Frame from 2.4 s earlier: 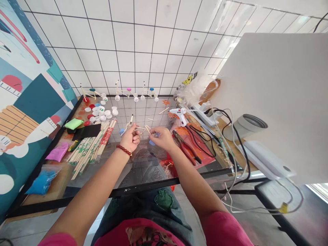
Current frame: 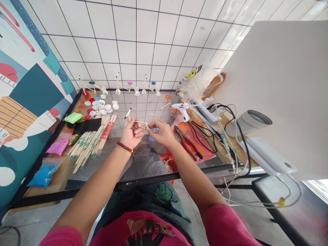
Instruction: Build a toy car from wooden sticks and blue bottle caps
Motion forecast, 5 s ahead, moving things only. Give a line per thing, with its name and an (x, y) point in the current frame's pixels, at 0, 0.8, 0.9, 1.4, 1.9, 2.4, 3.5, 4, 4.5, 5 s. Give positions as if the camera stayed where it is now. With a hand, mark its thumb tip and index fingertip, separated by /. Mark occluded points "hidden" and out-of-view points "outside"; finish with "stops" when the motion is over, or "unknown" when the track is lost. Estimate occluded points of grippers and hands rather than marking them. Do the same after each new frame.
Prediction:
left hand: (134, 117)/(137, 121) (146, 128)/(141, 127) (145, 126)/(141, 127) (146, 129)/(141, 128) (128, 134)/(120, 123) (131, 118)/(132, 121) stops
right hand: (149, 131)/(150, 129) (149, 129)/(147, 126) (149, 129)/(147, 125) (148, 129)/(146, 126) (147, 129)/(146, 125) (146, 126)/(144, 123) (147, 128)/(145, 120) (146, 127)/(145, 120) (148, 128)/(149, 128) (147, 126)/(146, 128)

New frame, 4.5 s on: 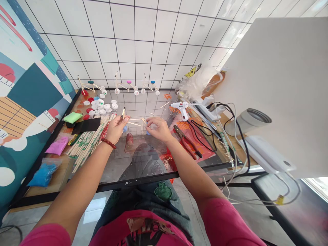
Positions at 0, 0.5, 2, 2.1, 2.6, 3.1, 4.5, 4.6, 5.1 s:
right hand: (147, 127)/(148, 128) (146, 126)/(145, 127) (148, 126)/(147, 129) (148, 126)/(147, 129) (146, 126)/(143, 126) (146, 126)/(142, 127) (145, 125)/(142, 123) (144, 126)/(143, 122) (147, 128)/(145, 120)

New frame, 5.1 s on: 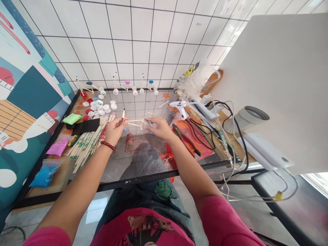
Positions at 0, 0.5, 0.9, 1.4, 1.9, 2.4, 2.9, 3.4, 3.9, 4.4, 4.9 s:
left hand: (129, 120)/(128, 119) (128, 119)/(128, 118) (131, 127)/(126, 115) (132, 131)/(128, 118) (130, 131)/(129, 121) (130, 130)/(128, 119) (130, 131)/(128, 118) (130, 129)/(129, 120) (128, 131)/(122, 115) (140, 124)/(139, 129) (142, 118)/(141, 125)
right hand: (146, 128)/(144, 120) (143, 127)/(142, 119) (146, 128)/(145, 116) (148, 130)/(146, 119) (149, 125)/(146, 121) (149, 126)/(147, 118) (148, 125)/(146, 118) (149, 121)/(145, 122) (147, 121)/(143, 124) (146, 123)/(143, 125) (145, 125)/(142, 127)

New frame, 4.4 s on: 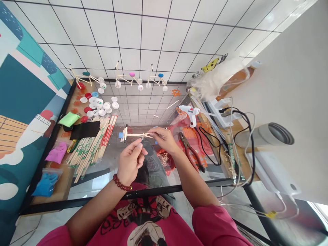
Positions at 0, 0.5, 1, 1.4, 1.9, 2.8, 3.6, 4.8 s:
left hand: (145, 143)/(143, 140) (147, 135)/(145, 137) (147, 137)/(141, 141) (147, 137)/(141, 143) (146, 139)/(142, 141) (138, 136)/(138, 136) (138, 137)/(138, 139) (141, 134)/(140, 136)
right hand: (150, 133)/(147, 135) (149, 134)/(146, 137) (150, 135)/(146, 137) (149, 135)/(145, 138) (147, 139)/(146, 136) (149, 136)/(148, 136) stops

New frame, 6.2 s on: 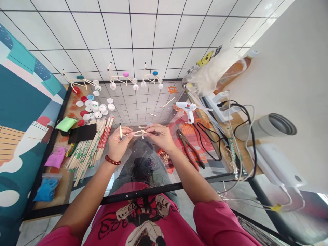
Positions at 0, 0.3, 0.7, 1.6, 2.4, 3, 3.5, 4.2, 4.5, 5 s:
left hand: (133, 132)/(131, 134) (133, 132)/(129, 129) (131, 133)/(131, 135) (128, 132)/(127, 134) (128, 130)/(128, 133) (128, 130)/(128, 132) (130, 132)/(129, 133) (127, 130)/(124, 131) stops

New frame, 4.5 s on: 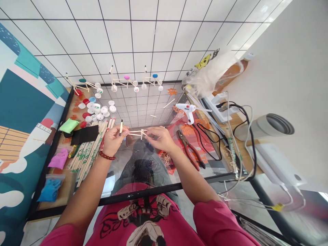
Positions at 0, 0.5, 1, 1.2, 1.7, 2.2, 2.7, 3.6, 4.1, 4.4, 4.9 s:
left hand: (129, 131)/(126, 132) (129, 131)/(126, 132) (132, 134)/(130, 133) (132, 134)/(131, 135) (129, 132)/(128, 133) (125, 131)/(123, 130) (132, 135)/(129, 134) (134, 137)/(134, 138) (127, 132)/(126, 132) stops
right hand: (145, 136)/(145, 138) (144, 138)/(144, 138) (146, 134)/(144, 134) (146, 133)/(143, 135) (150, 132)/(146, 133) (150, 133)/(147, 133) (141, 134)/(139, 135) (143, 136)/(142, 138) (147, 131)/(147, 129) (148, 140)/(148, 137) (150, 138)/(149, 138)

